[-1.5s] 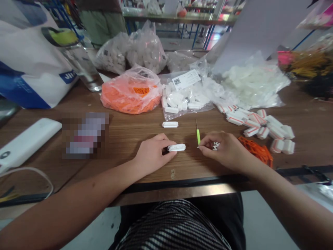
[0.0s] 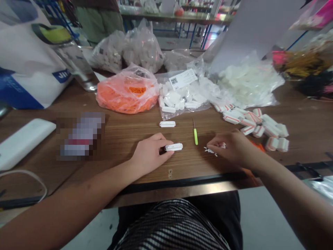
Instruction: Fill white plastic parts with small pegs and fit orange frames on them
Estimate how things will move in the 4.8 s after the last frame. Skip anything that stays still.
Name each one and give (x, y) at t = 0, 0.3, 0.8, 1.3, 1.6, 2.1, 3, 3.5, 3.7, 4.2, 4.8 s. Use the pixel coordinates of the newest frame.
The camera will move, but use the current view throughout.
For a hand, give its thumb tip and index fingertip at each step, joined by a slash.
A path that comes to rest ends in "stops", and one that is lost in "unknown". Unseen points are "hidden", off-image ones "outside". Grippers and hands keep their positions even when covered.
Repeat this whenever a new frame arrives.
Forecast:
small white peg: hidden hidden hidden (201, 137) (201, 137) (200, 137) (180, 147) hidden hidden hidden hidden
right hand: (210, 146)/(212, 152) (208, 146)/(207, 151) (209, 147)/(210, 153) (205, 143)/(205, 148) (205, 135)/(205, 140) (202, 136)/(203, 140) (182, 146)/(184, 151) (184, 148)/(181, 148) (183, 150)/(179, 149) (182, 150)/(176, 148) (214, 141)/(213, 145)

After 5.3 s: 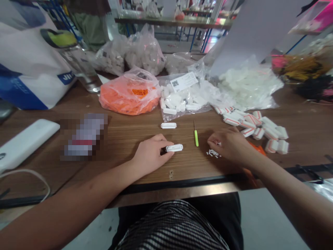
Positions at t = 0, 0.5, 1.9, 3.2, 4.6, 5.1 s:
green-handled pick tool: (196, 136) (196, 136) (201, 125) (190, 132) stops
right hand: (210, 142)/(212, 148) (181, 146)/(181, 149) (196, 129)/(195, 131) (183, 130)/(181, 141) (183, 132)/(181, 144) (182, 133)/(180, 146)

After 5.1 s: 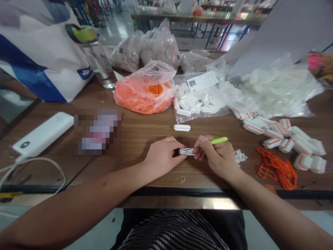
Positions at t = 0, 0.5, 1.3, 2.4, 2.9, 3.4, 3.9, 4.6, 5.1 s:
green-handled pick tool: (214, 142) (221, 143) (215, 146) (213, 150) (219, 142) (213, 139) (220, 141) (216, 142) (224, 140)
right hand: (200, 138)/(195, 151) (203, 140)/(198, 152) (200, 140)/(196, 153) (198, 146)/(197, 159) (204, 136)/(199, 150) (197, 137)/(194, 149) (204, 135)/(199, 149) (202, 136)/(198, 149) (208, 134)/(201, 148)

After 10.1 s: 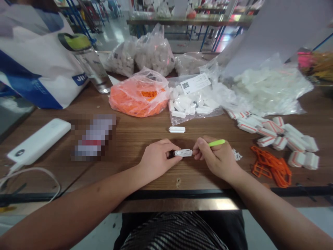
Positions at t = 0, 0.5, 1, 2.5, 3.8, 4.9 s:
right hand: (197, 140)/(195, 153) (201, 139)/(197, 152) (196, 142)/(195, 155) (202, 135)/(197, 149) (197, 140)/(196, 153) (199, 139)/(198, 153)

